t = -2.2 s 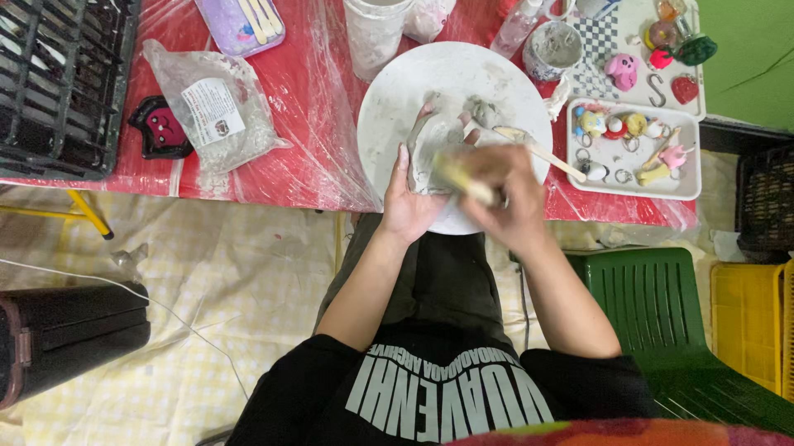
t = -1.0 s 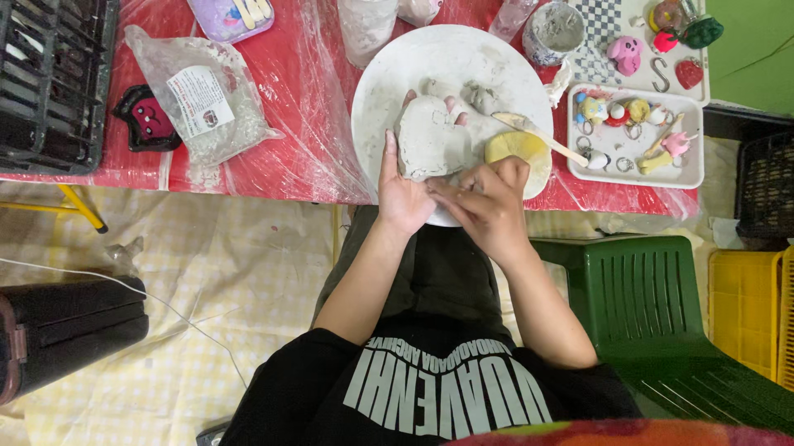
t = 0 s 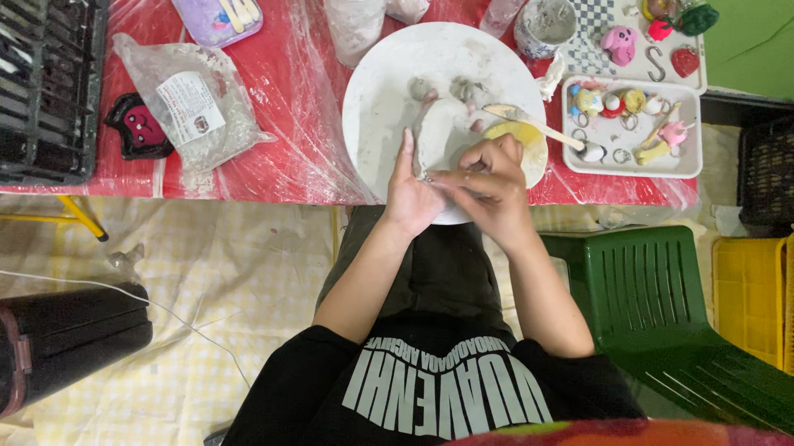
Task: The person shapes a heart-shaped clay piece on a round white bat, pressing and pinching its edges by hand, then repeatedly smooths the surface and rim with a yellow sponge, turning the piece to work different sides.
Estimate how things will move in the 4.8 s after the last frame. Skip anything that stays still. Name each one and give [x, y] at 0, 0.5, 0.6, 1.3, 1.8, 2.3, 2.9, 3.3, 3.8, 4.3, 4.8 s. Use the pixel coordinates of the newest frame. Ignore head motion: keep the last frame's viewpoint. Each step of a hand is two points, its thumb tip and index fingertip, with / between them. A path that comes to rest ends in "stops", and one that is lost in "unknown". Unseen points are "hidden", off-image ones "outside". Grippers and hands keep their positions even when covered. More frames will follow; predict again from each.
left hand: [403, 130]/[435, 98] [416, 128]/[449, 98] [415, 130]/[449, 99] [413, 130]/[456, 108] [409, 129]/[443, 96] [402, 129]/[439, 95] [395, 129]/[431, 96] [395, 132]/[438, 99] [388, 138]/[432, 111] stops
right hand: [441, 193]/[435, 174] [446, 198]/[444, 179] [444, 197]/[442, 178] [438, 201]/[440, 182] [439, 191]/[441, 161] [491, 165]/[507, 145] [458, 191]/[489, 143] [428, 225]/[459, 219] [431, 219]/[453, 215] [432, 217]/[458, 208] [438, 216]/[465, 209]

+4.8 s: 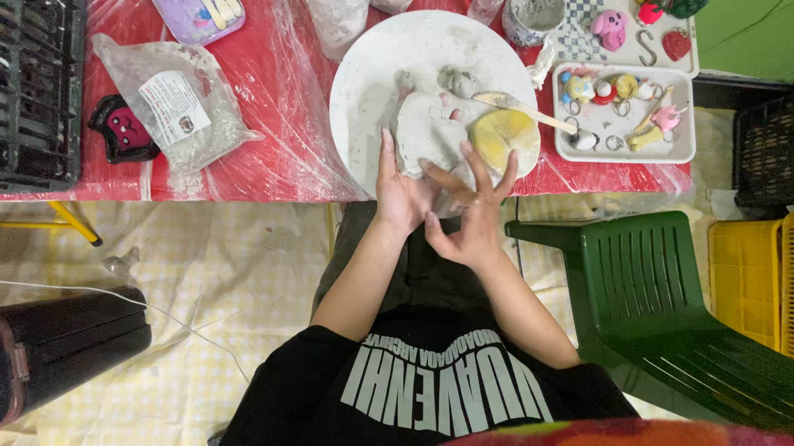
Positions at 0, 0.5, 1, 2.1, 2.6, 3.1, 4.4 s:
heart-shaped clay piece: [429, 134] [427, 136] [428, 137] [435, 136] [466, 142] [456, 144] [451, 145]
left hand: [382, 130]/[424, 99] [380, 135]/[429, 114] [380, 131]/[429, 114] [388, 130]/[402, 89] [442, 141]/[452, 90] [454, 192]/[459, 156] [450, 189]/[437, 129]
right hand: [431, 209]/[459, 202] [430, 207]/[452, 207] [429, 211]/[447, 201] [445, 182]/[462, 138] [508, 142]/[468, 111] [499, 139]/[451, 110] [495, 141]/[448, 115]

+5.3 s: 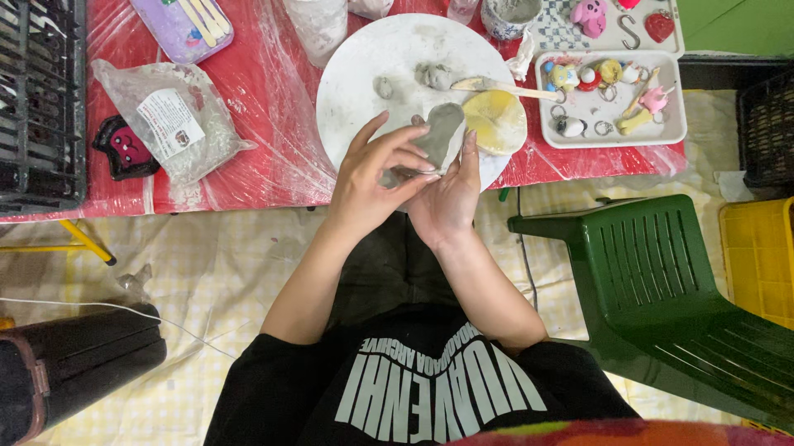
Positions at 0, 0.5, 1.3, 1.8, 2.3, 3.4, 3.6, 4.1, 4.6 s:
heart-shaped clay piece: [433, 142] [433, 142] [439, 148] [440, 151] [431, 162] [440, 177] [449, 177] [452, 160] [454, 160]
left hand: [435, 179]/[427, 127] [422, 182]/[432, 177] [428, 181]/[421, 169] [431, 178]/[427, 168] [433, 185]/[428, 159] [448, 201]/[442, 164] [446, 218]/[425, 154] [393, 178]/[405, 127] [447, 219]/[448, 201]
right hand: [477, 135]/[430, 112] [478, 136]/[433, 117] [480, 152]/[473, 111] [474, 160]/[481, 115] [463, 174]/[485, 124] [412, 206]/[473, 164] [457, 195]/[503, 134] [501, 159]/[471, 102] [498, 149]/[454, 104]

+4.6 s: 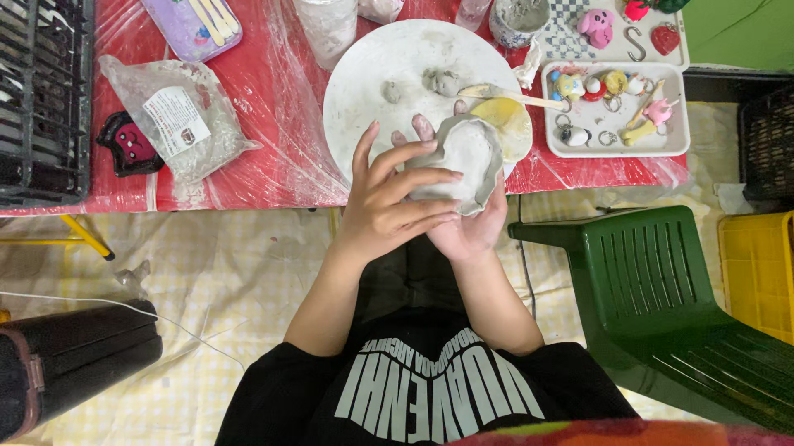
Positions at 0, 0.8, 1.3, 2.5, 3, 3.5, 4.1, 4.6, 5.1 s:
heart-shaped clay piece: [459, 166] [413, 154] [400, 138] [409, 144] stops
yellow sponge: [504, 126] [504, 126] [494, 134] [433, 198] [429, 191] [466, 173] [462, 154] [425, 182] [421, 173]
left hand: [451, 225]/[452, 207] [375, 151]/[403, 105] [353, 125]/[376, 85] [362, 132]/[391, 93] [367, 132]/[399, 91] [364, 131]/[397, 91] [368, 134]/[402, 93] [363, 134]/[397, 92] [372, 132]/[404, 94]
right hand: [503, 156]/[460, 110] [428, 176]/[438, 122] [473, 162]/[521, 101] [442, 201]/[443, 182] [435, 206]/[439, 184] [459, 192]/[464, 178] [454, 173]/[458, 162] [429, 185]/[428, 169] [421, 181]/[418, 161]

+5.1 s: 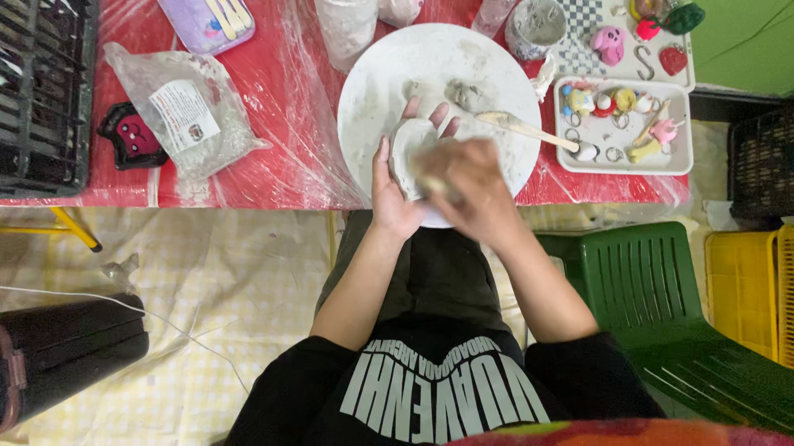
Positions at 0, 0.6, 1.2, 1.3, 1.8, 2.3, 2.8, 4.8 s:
heart-shaped clay piece: [419, 156] [425, 159] [424, 160] [424, 153] [428, 156] [428, 156] [421, 159] [397, 145]
yellow sponge: [433, 181] [425, 167] [421, 148] [421, 195] [455, 199] [443, 207] [478, 182] outside
left hand: [382, 136]/[416, 100] [387, 138]/[422, 102] [390, 137]/[423, 102] [386, 135]/[420, 101] [388, 136]/[422, 100] [383, 136]/[419, 98] [379, 137]/[410, 99] [351, 137]/[370, 94]
right hand: [430, 188]/[429, 168] [432, 185]/[429, 170] [430, 177]/[427, 160] [424, 202]/[420, 183] [440, 203]/[441, 191] [450, 213]/[455, 203] [473, 191]/[482, 183] outside

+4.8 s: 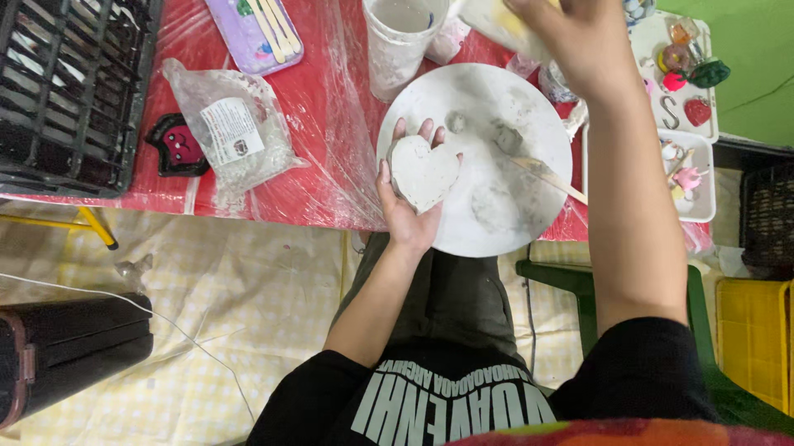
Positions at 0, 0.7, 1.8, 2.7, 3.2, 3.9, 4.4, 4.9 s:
heart-shaped clay piece: [424, 171] [469, 183] [464, 182] [456, 182] stops
yellow sponge: [511, 12] [490, 216] [483, 228] [485, 229] [497, 217] [479, 233] [498, 194] [474, 196]
left hand: [381, 160]/[402, 120] [434, 161]/[470, 130] [425, 159]/[461, 125] [416, 162]/[448, 126] [411, 163]/[445, 126] [411, 164]/[442, 128] [415, 164]/[448, 127] [417, 164]/[451, 128]
right hand: [527, 20]/[539, 2] [481, 225]/[514, 224] [481, 232]/[505, 239] [482, 234]/[508, 246] [487, 229]/[510, 239] [489, 232]/[512, 243] [484, 209]/[509, 223] [475, 209]/[494, 212]

